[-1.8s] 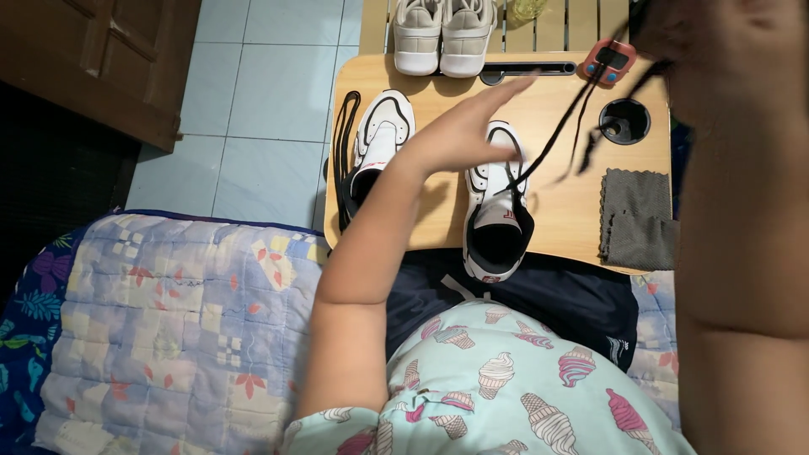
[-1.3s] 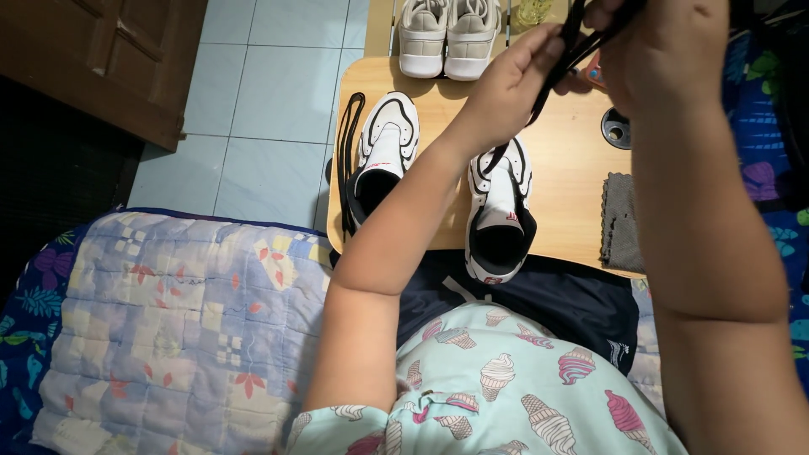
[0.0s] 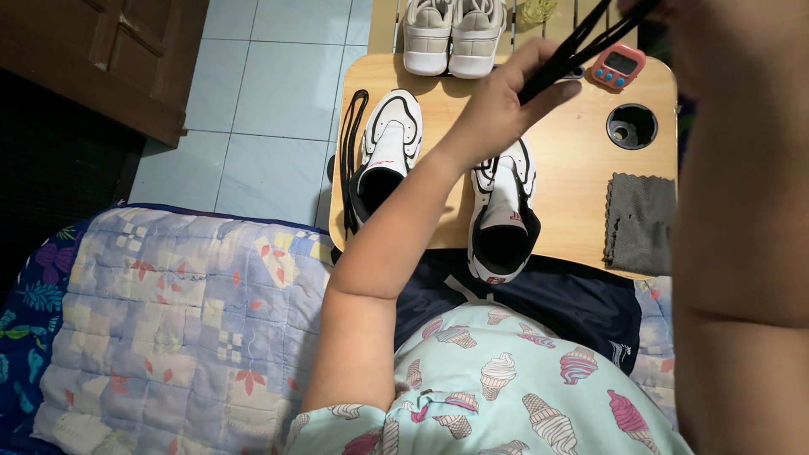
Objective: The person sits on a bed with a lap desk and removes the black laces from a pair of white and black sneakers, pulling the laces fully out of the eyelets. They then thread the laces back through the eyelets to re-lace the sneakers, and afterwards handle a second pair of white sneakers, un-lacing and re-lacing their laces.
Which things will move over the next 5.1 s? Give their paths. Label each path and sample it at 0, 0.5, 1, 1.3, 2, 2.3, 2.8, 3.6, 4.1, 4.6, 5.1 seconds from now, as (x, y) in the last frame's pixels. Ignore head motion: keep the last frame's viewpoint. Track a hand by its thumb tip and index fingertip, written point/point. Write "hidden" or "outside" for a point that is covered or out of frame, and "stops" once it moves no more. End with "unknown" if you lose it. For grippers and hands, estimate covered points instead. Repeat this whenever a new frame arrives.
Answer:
black shoelace: (575, 53) (417, 58) (340, 108) (345, 143) (358, 157) stops
white and black sneaker: (386, 152) (386, 152) (386, 152) (386, 152) (392, 146) (391, 149) (475, 161) (526, 149) (540, 145) (584, 151) (604, 146)
white and black sneaker: (502, 209) (502, 209) (502, 209) (502, 209) (502, 209) (498, 193) (556, 175) (599, 166) (611, 164) (658, 172) (674, 146)
gray cloth: (640, 224) (640, 224) (640, 224) (640, 224) (640, 224) (640, 224) (640, 224) (645, 227) (658, 224) (740, 234) (768, 222)
left hand: (573, 88)/(568, 73) (375, 137)/(376, 129) (338, 204)/(328, 175) (349, 220)/(342, 200) (403, 239)/(401, 207) (403, 229)/(406, 209) (512, 249)/(525, 216) (568, 251)/(580, 205) (572, 241)/(592, 212) (619, 246)/(639, 219) (632, 279)/(649, 200)

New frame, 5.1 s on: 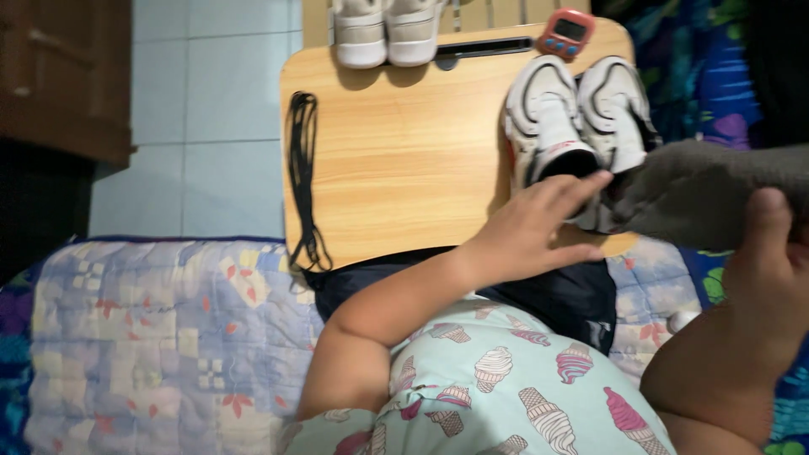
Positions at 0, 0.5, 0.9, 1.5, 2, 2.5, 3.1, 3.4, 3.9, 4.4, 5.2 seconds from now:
black shoelace: (301, 177) (301, 177) (304, 167) (325, 180) (475, 169) (531, 132) (611, 114) (584, 111) (574, 104) stops
white and black sneaker: (549, 126) (555, 151) stops
white and black sneaker: (616, 120) (626, 153) stops
gray cloth: (708, 192) (421, 209) (417, 214) (389, 209) stops
left hand: (586, 260)/(594, 180) (413, 231)/(374, 168) (332, 203)/(306, 189) (355, 186)/(357, 187) (489, 153)/(494, 150) (562, 43)/(562, 59) (543, 85)/(539, 88) (504, 115)/(497, 116) (495, 133)/(502, 83) (502, 206)/(489, 162) (532, 225)/(518, 162)
right hand: (751, 194)/(760, 179) (446, 229)/(449, 191) (446, 229)/(453, 188) (407, 246)/(402, 197) (477, 221)/(470, 227) (522, 240)/(510, 253) (711, 152)/(708, 141) (664, 124)/(661, 110) (649, 121)/(652, 73) (653, 179)/(674, 156) (657, 196)/(671, 180)

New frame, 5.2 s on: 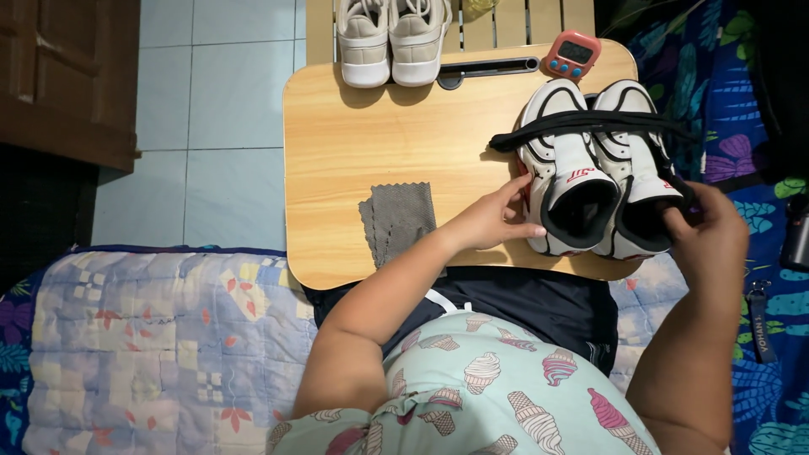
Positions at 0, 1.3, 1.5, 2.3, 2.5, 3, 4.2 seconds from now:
gray cloth: (398, 224) (432, 205) (437, 194) (414, 252) (487, 235) (511, 189) (325, 115)
off-white sneaker: (363, 40) (372, 16) (371, 22) (379, 101) (384, 140) (391, 174) (400, 186)
off-white sneaker: (418, 39) (433, 34) (432, 41) (443, 108) (445, 143) (447, 175) (463, 187)
left hand: (541, 235)/(527, 173) (437, 61)/(428, 27) (426, 71)/(418, 40) (435, 174)/(434, 150) (442, 216)/(442, 198) (461, 255)/(453, 223) (410, 231)/(377, 169)
right hand: (665, 207)/(678, 191) (450, 238)/(437, 220) (458, 224)/(448, 204) (446, 275)/(427, 262) (521, 259)/(506, 242) (538, 185)/(529, 164) (482, 266)/(475, 247)

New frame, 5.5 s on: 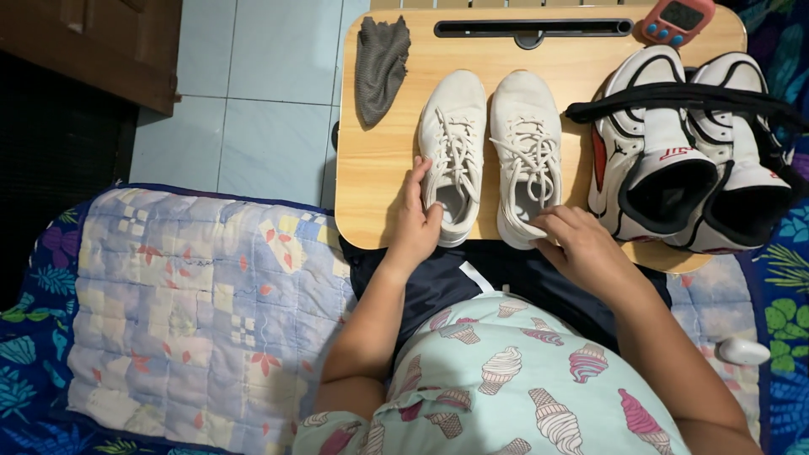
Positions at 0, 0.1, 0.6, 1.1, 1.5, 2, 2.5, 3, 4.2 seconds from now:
off-white sneaker: (453, 154) (454, 153) (462, 154) (460, 150) (458, 124) stops
white shoelace: (528, 152) (528, 152) (528, 152) (528, 152) (536, 159) (541, 179) (551, 202) (532, 155) (529, 159)
left hand: (435, 204)/(426, 160) (436, 204)/(427, 159) (446, 207)/(436, 162) (462, 190)/(457, 154) (519, 177)/(519, 162) (525, 175)/(527, 160) (523, 176)/(523, 157) (518, 175)/(519, 150) (520, 173)/(513, 167)
right hand: (538, 245)/(534, 225) (538, 245)/(533, 225) (538, 247)/(532, 224) (551, 246)/(538, 218) (560, 189)/(552, 175) (556, 216)/(552, 202) (585, 269)/(583, 259) (535, 176)/(536, 164) (534, 174)/(538, 160)

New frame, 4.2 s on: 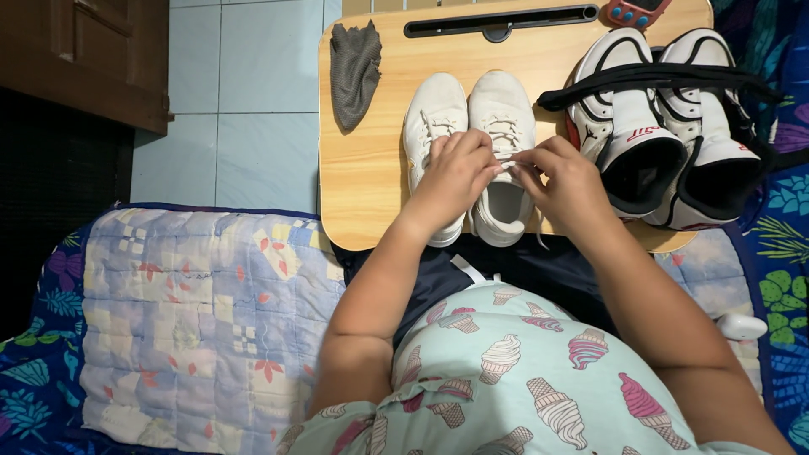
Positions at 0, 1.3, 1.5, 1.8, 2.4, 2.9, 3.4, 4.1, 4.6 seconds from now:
white shoelace: (507, 159) (531, 169) (534, 191) (504, 165) (496, 164) (502, 157) (493, 149) (494, 152) (497, 146)
left hand: (500, 174)/(492, 168) (492, 250)/(511, 199) (467, 211)/(487, 150) (482, 188)/(472, 174) (487, 186)/(477, 178) (486, 170)/(479, 166) (460, 130)/(452, 124) (460, 140)/(453, 145) (468, 158)/(470, 148)
right hand: (514, 173)/(516, 160) (555, 174)/(563, 164) (565, 210)/(548, 193) (556, 164)/(527, 144) (504, 158)/(499, 140) (523, 177)/(539, 150) (520, 186)/(542, 176) stops

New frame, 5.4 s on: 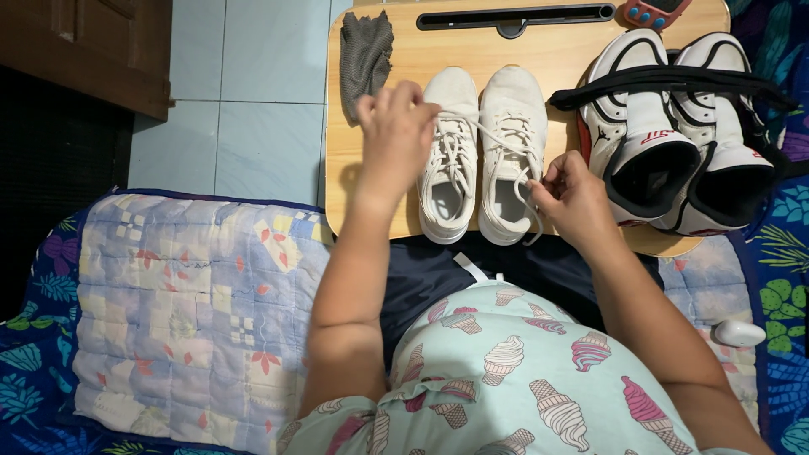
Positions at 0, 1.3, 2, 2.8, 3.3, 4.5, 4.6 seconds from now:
white shoelace: (499, 136) (527, 136) (529, 142) (535, 145) (554, 139) stops
left hand: (437, 124)/(439, 110) (497, 180)/(501, 174) (502, 183)/(506, 176) (502, 183)/(504, 175) (500, 183)/(504, 177) (508, 188)/(506, 172) (503, 177)/(507, 151)
right hand: (531, 183)/(551, 181) (559, 154)/(548, 141) (560, 158)/(550, 145) (568, 162)/(558, 149) (625, 126)/(624, 122) (630, 132)/(634, 131) (611, 146)/(619, 139)

